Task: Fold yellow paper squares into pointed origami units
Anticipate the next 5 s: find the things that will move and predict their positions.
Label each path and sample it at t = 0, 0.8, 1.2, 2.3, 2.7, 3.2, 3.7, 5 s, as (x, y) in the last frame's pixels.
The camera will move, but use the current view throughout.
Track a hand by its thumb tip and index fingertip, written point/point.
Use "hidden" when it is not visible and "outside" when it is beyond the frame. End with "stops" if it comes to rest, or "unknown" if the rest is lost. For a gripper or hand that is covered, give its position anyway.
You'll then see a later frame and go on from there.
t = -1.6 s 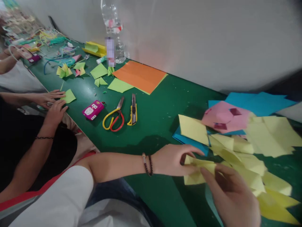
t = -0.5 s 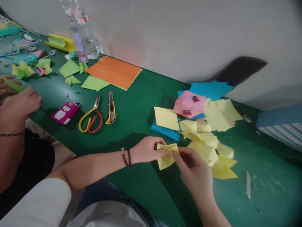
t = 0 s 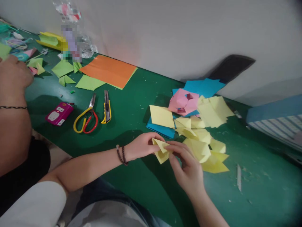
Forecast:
pale yellow origami unit: (161, 151) (159, 149) (159, 144) (159, 156) (155, 158) (158, 160) (158, 157) (160, 147)
left hand: (159, 149)/(165, 145) (159, 147)/(168, 136) (156, 149)/(167, 136) (160, 150)/(162, 146) (160, 149)/(159, 148) (163, 148)/(159, 148) (159, 152)/(161, 147) (158, 147)/(163, 147)
right hand: (170, 152)/(165, 149) (165, 150)/(165, 147) (165, 151)/(170, 141) (168, 150)/(163, 148) (165, 151)/(164, 146) (166, 152)/(164, 146) (165, 151)/(164, 150) (166, 151)/(166, 152)

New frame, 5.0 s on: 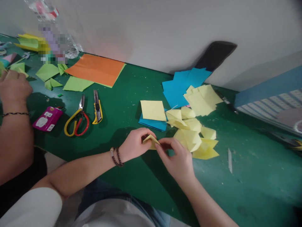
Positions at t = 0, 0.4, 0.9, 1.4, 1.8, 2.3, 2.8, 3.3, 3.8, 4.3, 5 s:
pale yellow origami unit: (152, 141) (152, 141) (153, 138) (157, 137) (158, 138) (159, 140) (162, 142) (160, 148) (158, 148) (158, 149) (155, 153)
left hand: (150, 141)/(155, 140) (151, 141)/(156, 140) (152, 138)/(160, 133) (154, 138)/(157, 140) (155, 139)/(154, 144) (156, 143)/(157, 147) (158, 142)/(163, 141) (160, 142)/(162, 141) (159, 143)/(160, 142) (158, 143)/(160, 144) (154, 143)/(152, 148)
right hand: (158, 144)/(158, 145) (158, 143)/(158, 140) (164, 143)/(157, 136) (165, 142)/(164, 146) (168, 143)/(168, 146) (164, 145)/(165, 141) (167, 144)/(166, 144) (166, 141)/(163, 139) (164, 142)/(164, 135) (163, 142)/(164, 135) (160, 146)/(157, 137)

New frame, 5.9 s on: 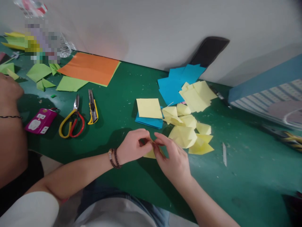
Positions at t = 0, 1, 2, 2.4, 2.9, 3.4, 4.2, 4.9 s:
pale yellow origami unit: (151, 151) (151, 152) (152, 148) (152, 145) (153, 145) (156, 143) (158, 133) (156, 138)
left hand: (149, 142)/(148, 146) (149, 143)/(146, 147) (150, 140)/(148, 144) (152, 136)/(151, 140) (154, 134)/(152, 140) (152, 132)/(152, 138) (153, 134)/(152, 123) (157, 145)/(158, 126)
right hand: (157, 142)/(154, 135) (156, 144)/(152, 136) (157, 143)/(155, 135) (157, 142)/(155, 134) (157, 143)/(152, 135) (158, 142)/(154, 134) (169, 135)/(170, 127) (160, 139)/(159, 128)

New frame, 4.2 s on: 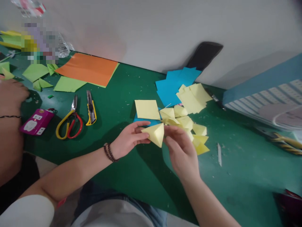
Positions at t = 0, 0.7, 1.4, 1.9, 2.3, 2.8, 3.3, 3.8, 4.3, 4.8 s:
pale yellow origami unit: (156, 134) (154, 139) (152, 143) (157, 144) (156, 144) (155, 142) (152, 139) (152, 141) stops
left hand: (151, 135)/(150, 125) (155, 145)/(155, 127) (156, 144)/(155, 132) (157, 142)/(153, 137) (157, 143)/(151, 136) (157, 144)/(151, 137) (155, 145)/(151, 128) (156, 142)/(155, 128) (155, 143)/(154, 129) (155, 142)/(155, 127)
right hand: (167, 136)/(168, 128) (158, 140)/(157, 129) (154, 142)/(155, 127) (156, 143)/(155, 128) (155, 143)/(155, 127) (156, 142)/(153, 128) (159, 137)/(157, 126) (158, 139)/(158, 130) (154, 142)/(155, 133) (158, 139)/(157, 131)

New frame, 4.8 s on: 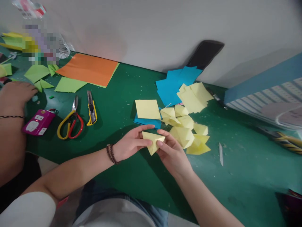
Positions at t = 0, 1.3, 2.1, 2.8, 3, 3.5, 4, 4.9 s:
pale yellow origami unit: (153, 141) (151, 131) (149, 131) (190, 116) (202, 112) (189, 123) (194, 122) (175, 113)
left hand: (155, 142)/(155, 126) (150, 135)/(146, 121) (153, 139)/(148, 122) (155, 135)/(155, 120) (170, 125)/(176, 116) (166, 110)/(172, 110) (170, 114)/(172, 113) (145, 114)/(147, 105)
right hand: (158, 139)/(157, 131) (154, 139)/(154, 140) (154, 141)/(160, 130) (203, 129)/(207, 117) (221, 121)/(222, 113) (202, 124)/(198, 117) (209, 123)/(204, 116) (179, 111)/(174, 107)

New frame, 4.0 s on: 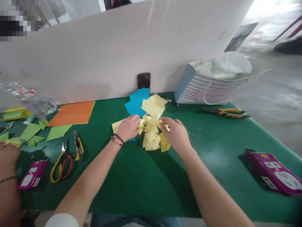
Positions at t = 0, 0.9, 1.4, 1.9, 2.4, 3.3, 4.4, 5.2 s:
pale yellow origami unit: (163, 125) (149, 123) (151, 142) (151, 140) (151, 140) (151, 140) (151, 140) (143, 135)
yellow paper square: (117, 127) (121, 128) (120, 129) (117, 162) (123, 167) (126, 170) (128, 173) (128, 173)
darker yellow origami unit: (165, 143) (165, 143) (165, 143) (165, 143) (165, 143) (166, 143) (156, 140) (162, 137)
left hand: (139, 126)/(139, 125) (122, 133)/(121, 126) (121, 135)/(122, 135) (115, 164)/(120, 163) (117, 175)/(120, 174) (122, 178)/(122, 172) (131, 190)/(127, 173) (130, 188)/(127, 175)
right hand: (162, 124)/(159, 119) (143, 122)/(140, 121) (140, 139)/(135, 137) (128, 163)/(121, 158) (136, 169)/(135, 172) (172, 142)/(169, 137) (156, 142)/(152, 138) (139, 140)/(134, 132)

